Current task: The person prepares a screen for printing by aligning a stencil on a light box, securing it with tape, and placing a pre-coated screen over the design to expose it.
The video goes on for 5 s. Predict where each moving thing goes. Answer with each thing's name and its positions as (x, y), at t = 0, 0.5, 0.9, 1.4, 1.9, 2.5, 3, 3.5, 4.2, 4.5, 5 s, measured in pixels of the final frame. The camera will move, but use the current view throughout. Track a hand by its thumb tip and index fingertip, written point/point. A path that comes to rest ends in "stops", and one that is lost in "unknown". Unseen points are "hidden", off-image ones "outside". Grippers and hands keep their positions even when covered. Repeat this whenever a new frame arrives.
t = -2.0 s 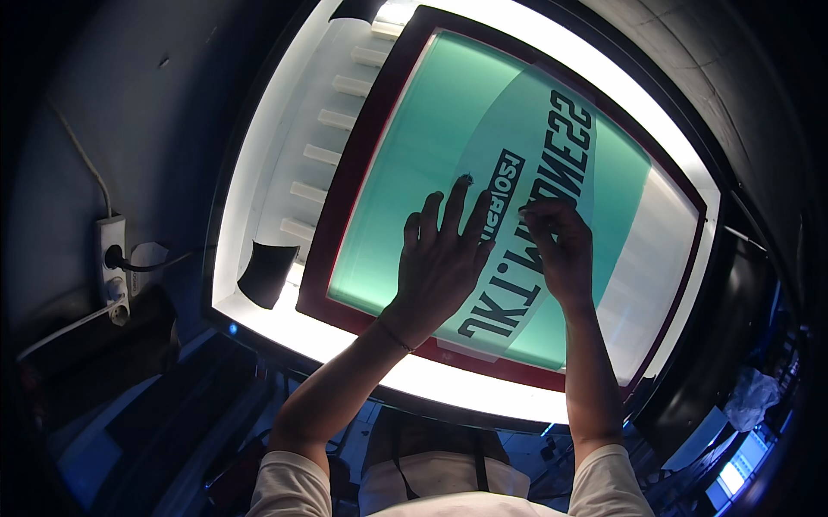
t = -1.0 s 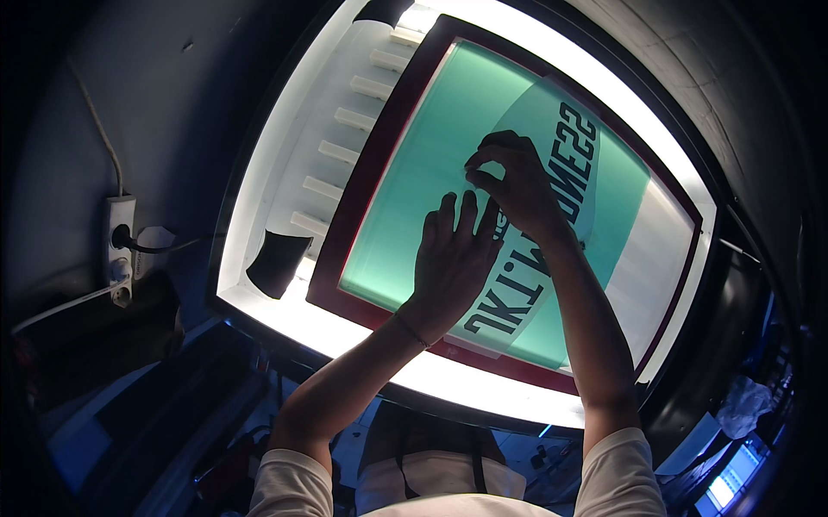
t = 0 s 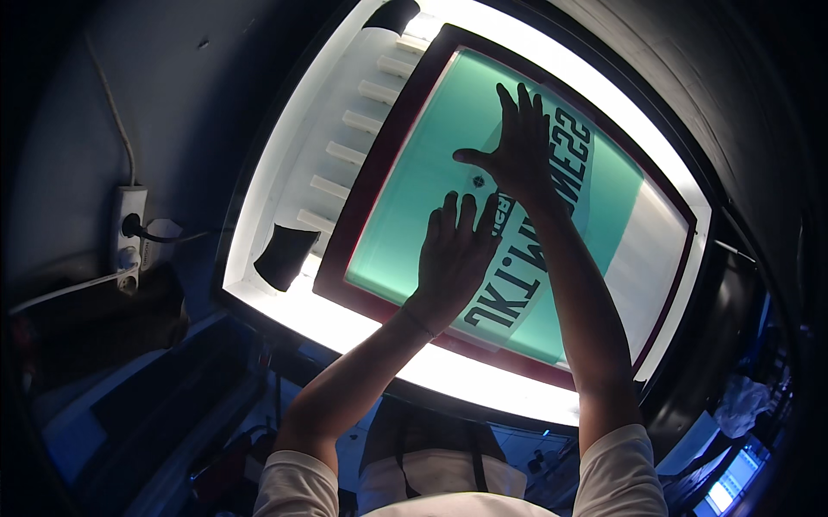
screen printing frame with green coating: (520, 217) (520, 217) (538, 217) (527, 213) (604, 211) (561, 187) (532, 146) stops
transparent stencil film with black lettering: (528, 222) (528, 222) (519, 206) (498, 201) (577, 211) (540, 186) (504, 129) (505, 134) stops
small piece of clear tape: (477, 181) (477, 181) (463, 171) (434, 171) (477, 215) (490, 142) (458, 102) (460, 108) (463, 109) (468, 110) (473, 109)
left hand: (493, 239)/(492, 198) (473, 218)/(462, 181) (376, 146)/(366, 145) (339, 150)/(329, 146) (292, 186)/(274, 152) (385, 102)/(387, 83) (374, 96)/(364, 65) (387, 101)/(380, 68) (376, 117)/(365, 92) stops
right hand: (458, 153)/(503, 89) (656, 239)/(674, 228) (659, 292)/(653, 290) (640, 269)/(635, 262) (680, 296)/(676, 287) (658, 267)/(656, 248) (614, 221)/(621, 209) (615, 225)/(620, 213) (618, 225)/(621, 215) stops

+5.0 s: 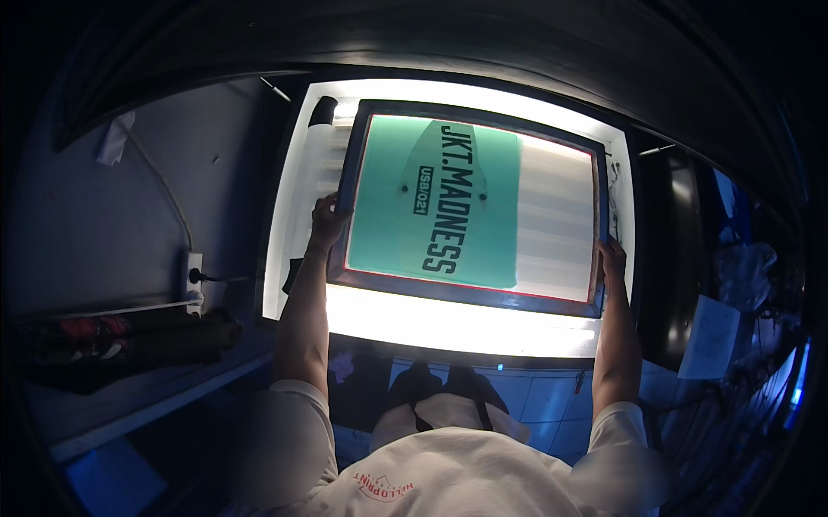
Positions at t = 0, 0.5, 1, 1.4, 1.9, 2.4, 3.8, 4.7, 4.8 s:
black rubber corner pad: (292, 274) (292, 274) (309, 273) (299, 271) (328, 279) (328, 282) hidden (328, 290) (328, 290)
black rubber corner pad: (322, 111) (322, 111) (322, 111) (322, 111) (322, 111) (322, 111) (340, 104) hidden hidden
black rubber corner pad: hidden hidden (620, 322) (613, 313) (619, 316) (610, 307) (603, 320) stops
black light box lid with handle: (453, 28) (453, 28) (453, 28) (453, 28) (453, 28) (453, 28) (453, 28) (453, 28) (542, 32)
left hand: (350, 209)/(339, 193) (350, 212)/(340, 195) (287, 258)/(283, 259) (299, 274)/(295, 288) (324, 285)/(330, 280) (312, 283)/(316, 299) (345, 110)/(355, 109) unknown
right hand: (596, 243)/(600, 233) (597, 241)/(600, 236) (627, 288)/(635, 284) (613, 332)/(610, 336) (621, 326)/(614, 326) (604, 321)/(601, 320) (598, 395)/(605, 399) (625, 251)/(623, 253) (622, 227)/(622, 229)

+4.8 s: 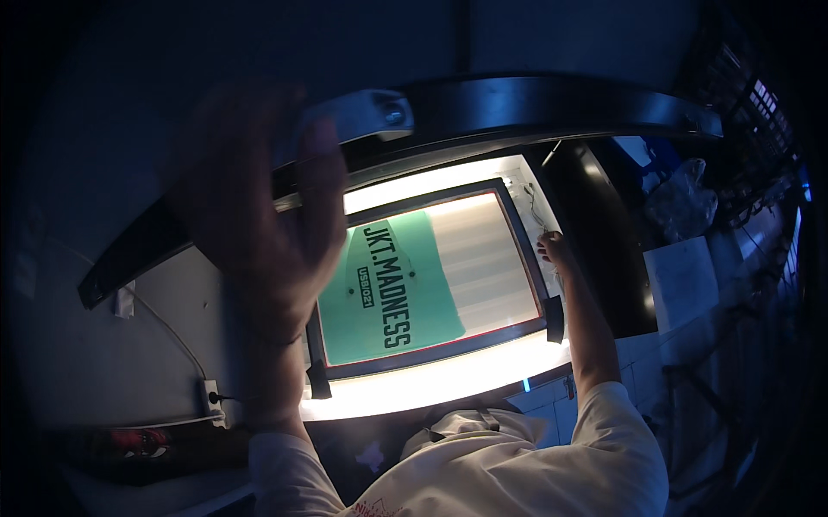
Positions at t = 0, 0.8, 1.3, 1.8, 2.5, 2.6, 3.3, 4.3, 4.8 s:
black light box lid with handle: (382, 145) (368, 121) (374, 116) (351, 103) (325, 97) (324, 97) (435, 156) stops
left hand: (300, 142)/(287, 112) (166, 164)/(155, 151) (151, 187)/(132, 176) (120, 157)/(110, 137) (112, 166)/(109, 142) (94, 166)/(90, 142) (579, 427)/(580, 421) (540, 274)/(535, 271) (544, 258)/(540, 255)
right hand: (540, 237)/(543, 238) (576, 291)/(576, 288) (575, 307)/(575, 301) (561, 304)/(564, 299) (558, 315)/(561, 304) (559, 317)/(561, 306) (598, 409)/(598, 404) (625, 446)/(627, 443) (619, 439)/(620, 438)

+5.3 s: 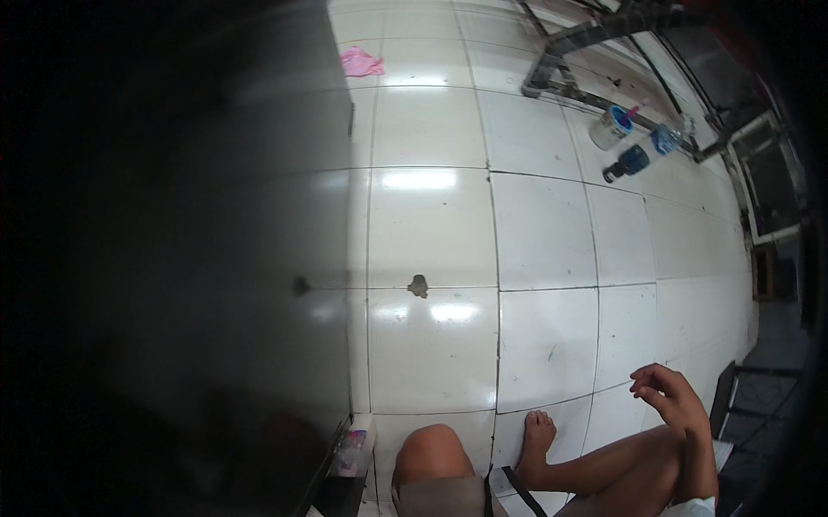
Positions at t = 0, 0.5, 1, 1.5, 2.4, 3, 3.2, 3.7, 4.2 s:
left hand: (178, 345)/(183, 341) (180, 330)/(184, 325) (187, 321)/(190, 318) (204, 469)/(220, 448) unknown
right hand: (641, 392)/(638, 379) (640, 385)/(636, 378) (646, 430)/(638, 410) (722, 440)/(707, 424) unknown

